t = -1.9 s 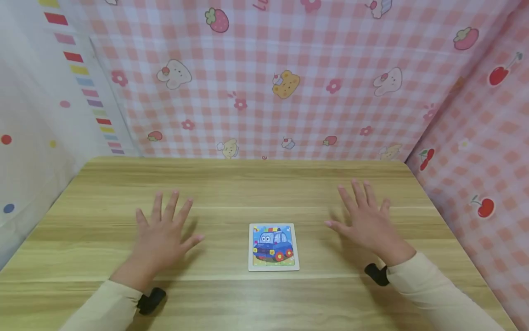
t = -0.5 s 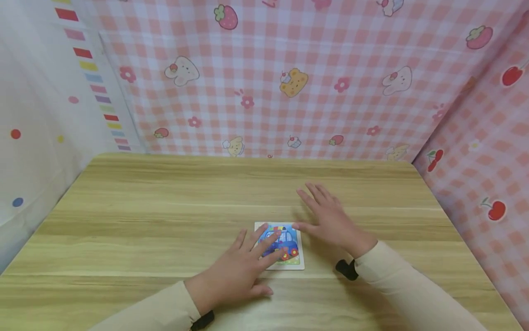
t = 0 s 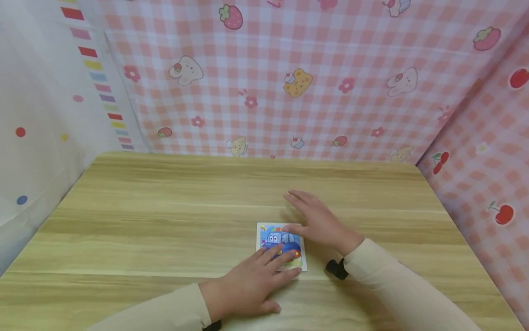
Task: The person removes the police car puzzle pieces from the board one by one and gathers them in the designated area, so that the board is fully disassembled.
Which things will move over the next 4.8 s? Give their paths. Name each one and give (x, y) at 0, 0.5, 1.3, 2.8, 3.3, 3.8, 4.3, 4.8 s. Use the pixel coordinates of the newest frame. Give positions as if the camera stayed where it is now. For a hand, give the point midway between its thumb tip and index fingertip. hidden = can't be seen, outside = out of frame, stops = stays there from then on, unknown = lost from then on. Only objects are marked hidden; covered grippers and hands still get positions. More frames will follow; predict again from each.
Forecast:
light blue corner puzzle piece with yellow mark: (266, 232) (266, 232) (267, 231) (266, 230) (272, 222) (298, 214) (313, 217) (318, 225)
right hand: (281, 209) (269, 217) (265, 229) (264, 228) (270, 217) (295, 209) (309, 212) (314, 219)

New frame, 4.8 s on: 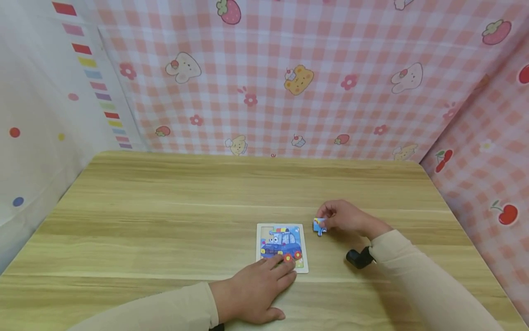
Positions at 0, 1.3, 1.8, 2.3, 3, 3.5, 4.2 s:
right hand: (315, 220) (314, 225) (314, 224) (302, 213) (282, 223) (277, 228) (276, 229)

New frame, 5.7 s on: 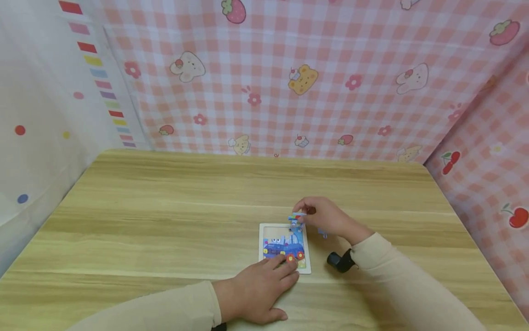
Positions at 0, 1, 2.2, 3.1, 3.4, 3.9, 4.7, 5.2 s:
puzzle piece with red and yellow siren: (297, 219) (334, 218) (345, 229) (345, 229) (345, 230) (344, 230) hidden hidden
right hand: (294, 214) (328, 212) (338, 224) (337, 225) (337, 226) (335, 223) (314, 212) (301, 221)

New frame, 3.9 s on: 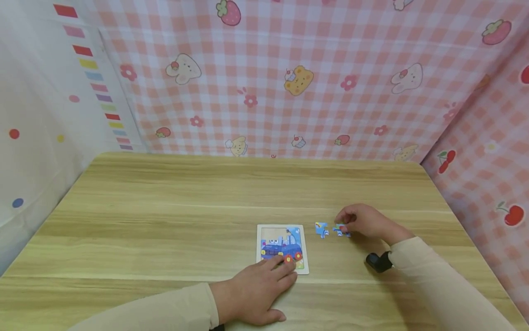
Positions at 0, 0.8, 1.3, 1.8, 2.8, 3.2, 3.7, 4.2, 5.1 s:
light blue corner puzzle piece with white mark: (294, 234) (294, 234) (294, 234) (294, 232) (293, 232) (293, 231) (306, 222) (325, 218) (355, 220)
right hand: (333, 223) (311, 212) (299, 222) (291, 229) (289, 229) (290, 227) (302, 218) (319, 212) (347, 214)

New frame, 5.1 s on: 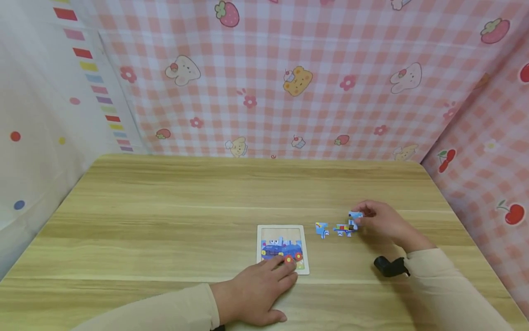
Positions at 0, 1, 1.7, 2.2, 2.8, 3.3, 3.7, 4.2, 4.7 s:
light blue corner puzzle piece with white mark: (355, 220) (367, 228) stops
right hand: (347, 214) (360, 225) (359, 227) (354, 220) (327, 212) (308, 216) (294, 223) (277, 231) (269, 238)

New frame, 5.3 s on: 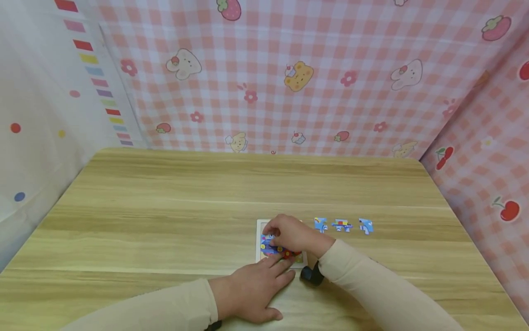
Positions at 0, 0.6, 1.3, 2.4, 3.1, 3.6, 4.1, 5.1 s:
dark blue puzzle piece with car eye and headlight: (267, 242) (267, 241) (268, 240) (299, 225) (321, 235) (324, 243) stops
right hand: (266, 237) (266, 236) (266, 235) (297, 219) (316, 229) (319, 237) (320, 239) (319, 241)

